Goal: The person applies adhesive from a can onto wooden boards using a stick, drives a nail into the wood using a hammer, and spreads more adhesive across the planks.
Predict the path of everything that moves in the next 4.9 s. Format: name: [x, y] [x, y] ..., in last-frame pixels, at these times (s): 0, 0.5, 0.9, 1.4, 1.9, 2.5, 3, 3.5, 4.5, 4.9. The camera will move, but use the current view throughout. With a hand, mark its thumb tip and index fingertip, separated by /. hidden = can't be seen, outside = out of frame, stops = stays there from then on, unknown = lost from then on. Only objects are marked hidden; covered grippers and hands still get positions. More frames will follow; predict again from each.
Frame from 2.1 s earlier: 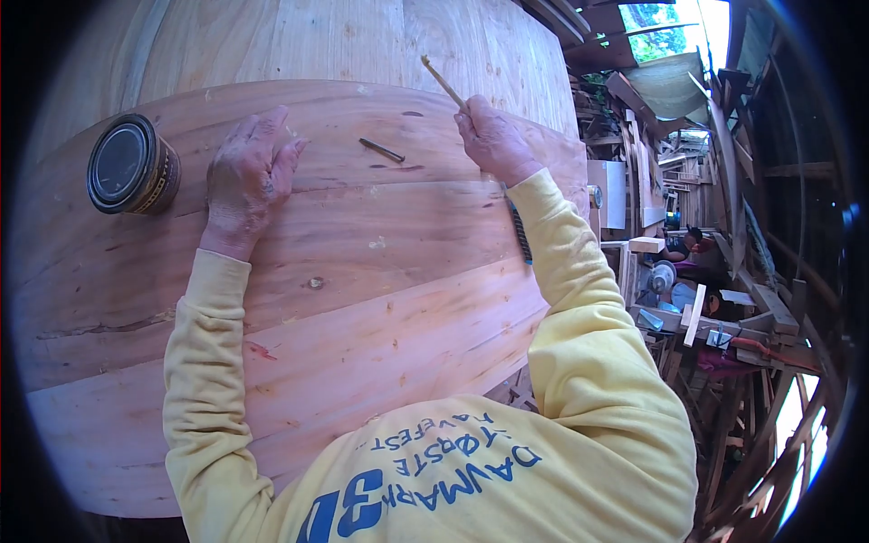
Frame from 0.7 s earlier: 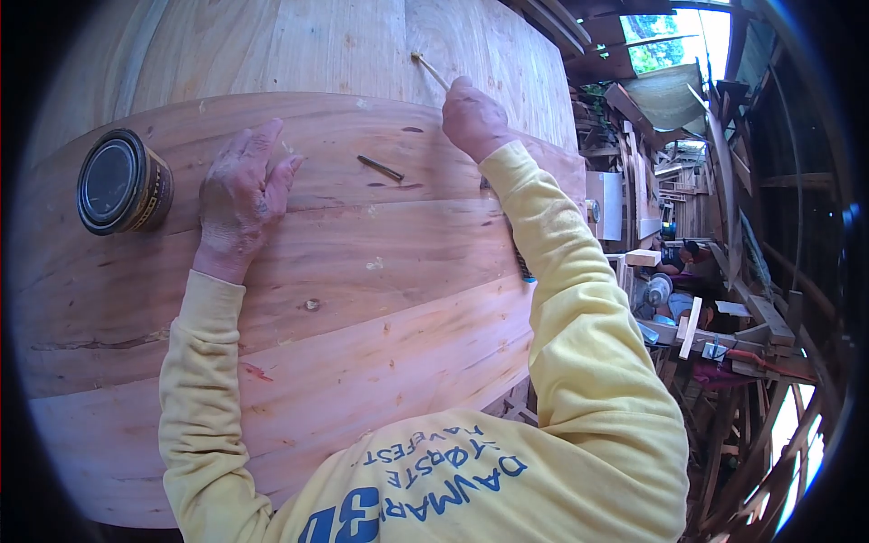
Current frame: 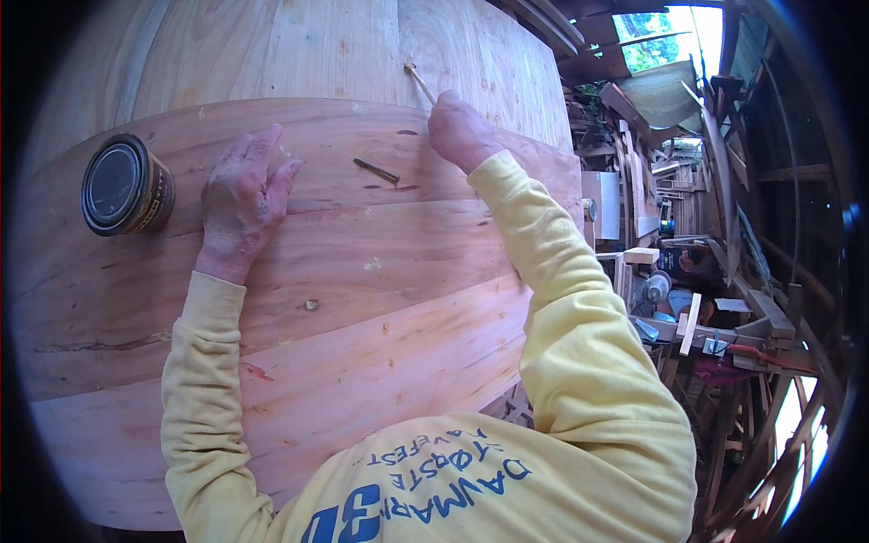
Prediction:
thin wooden glue stick: [424, 87] [441, 81] [432, 79] [422, 78] [426, 74] [420, 77] [421, 81] [425, 85] [407, 82] [403, 76]
right hand: [435, 113]/[444, 107] [452, 106]/[458, 107] [449, 93]/[459, 102] [448, 123]/[449, 96] [441, 108]/[450, 99] [438, 118]/[443, 109] [434, 118]/[441, 108] [440, 120]/[446, 108] [424, 123]/[429, 111] [421, 122]/[427, 112]

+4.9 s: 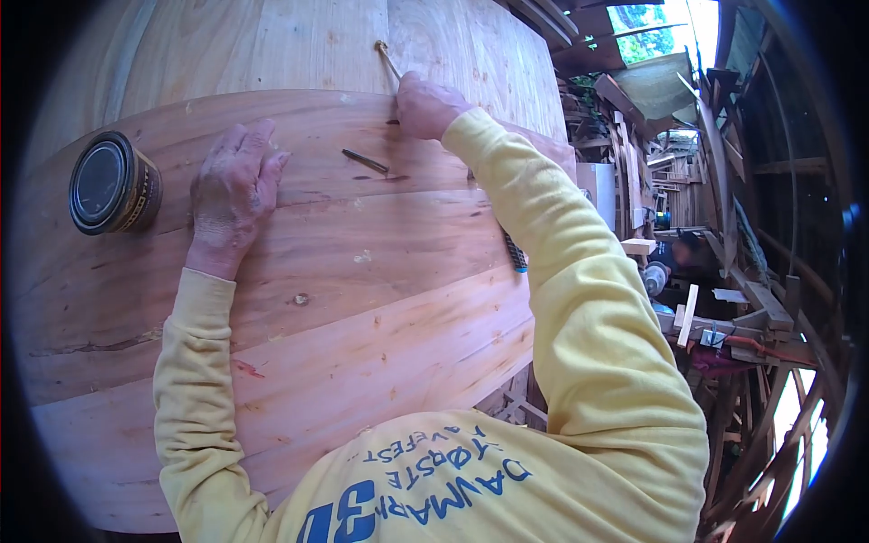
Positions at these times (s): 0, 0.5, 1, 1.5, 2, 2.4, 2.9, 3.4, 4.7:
thin wooden glue stick: [392, 65] [398, 66] [396, 64] [397, 76] [421, 94] [405, 110] [406, 107] [398, 107] [421, 108]
right hand: [411, 111]/[417, 102] [408, 104]/[420, 98] [410, 111]/[419, 97] [413, 121]/[420, 105] [426, 127]/[436, 127] [431, 134]/[432, 135] [428, 145]/[433, 135] [426, 159]/[427, 122] [437, 157]/[443, 144]

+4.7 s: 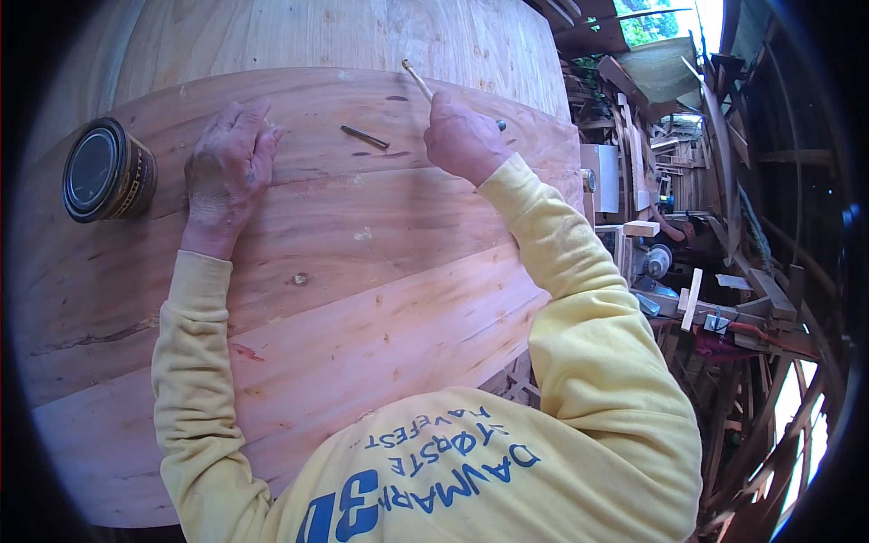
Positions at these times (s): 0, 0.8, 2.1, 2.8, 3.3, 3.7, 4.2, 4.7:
thin wooden glue stick: [421, 83] [416, 90] [440, 282] [444, 319] [443, 319] [440, 320] [430, 313] [430, 313]
left hand: [272, 130]/[267, 103] [269, 129]/[266, 100] [250, 120]/[245, 96] [255, 130]/[254, 103] [255, 138]/[250, 110] stops
right hand: [439, 133]/[445, 119] [433, 139]/[439, 123] [434, 327]/[432, 321] [439, 355]/[438, 355] [439, 355]/[436, 354] [437, 357]/[434, 356] [429, 354]/[428, 350] [430, 356]/[428, 352]

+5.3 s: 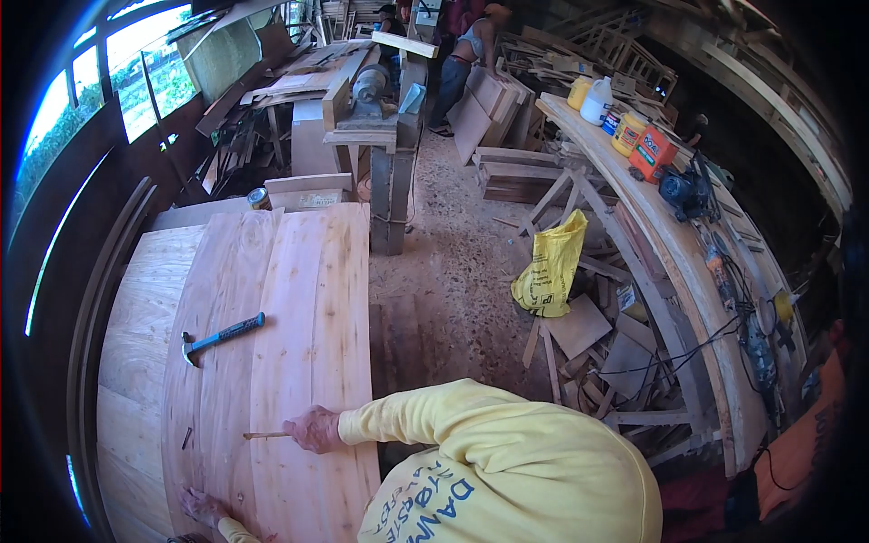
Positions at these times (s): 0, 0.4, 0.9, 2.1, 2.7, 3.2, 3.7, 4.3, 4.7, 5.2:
thin wooden glue stick: [269, 434] [269, 435] [269, 434] [266, 429] [266, 429] [348, 240] [637, 116] [678, 130] [539, 133] [290, 222]
left hand: [189, 488]/[178, 486] [188, 488]/[177, 486] [189, 489]/[177, 485] [191, 485]/[182, 482] [197, 490]/[186, 488] [197, 490]/[186, 488] [193, 487]/[183, 484] [198, 488]/[186, 484] [198, 485]/[186, 480] [198, 460]/[188, 456]
right hand: [311, 434]/[313, 434] [310, 435]/[311, 435] [309, 437]/[309, 435] [302, 438]/[304, 434] [300, 440]/[302, 434] [337, 288]/[346, 271] [581, 112]/[603, 113] [623, 118]/[645, 123] [486, 141]/[504, 139] [296, 259]/[304, 245]

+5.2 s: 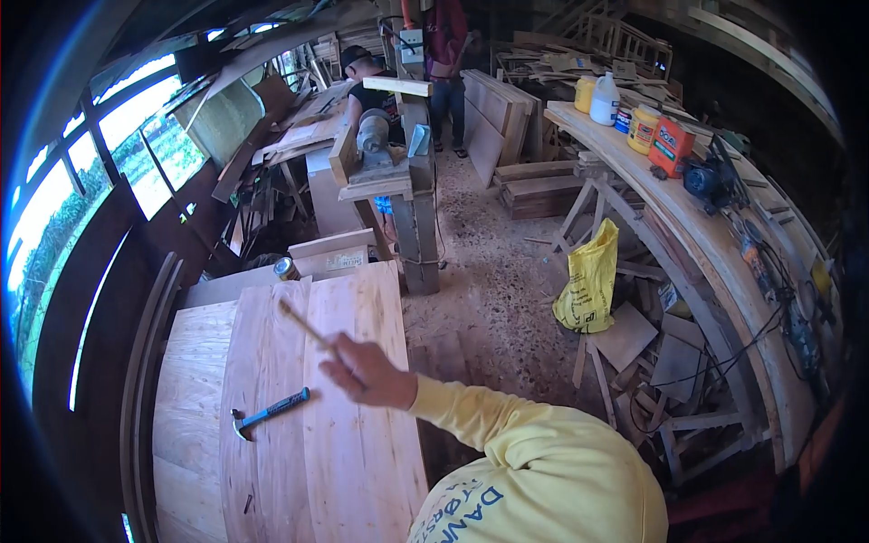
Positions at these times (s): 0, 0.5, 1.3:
thin wooden glue stick: [311, 331] [289, 464] [252, 536]
left hand: [260, 523]/[250, 520] [258, 525]/[249, 523] outside
right hand: [324, 366]/[329, 351] [324, 476]/[317, 465] [268, 534]/[268, 530]

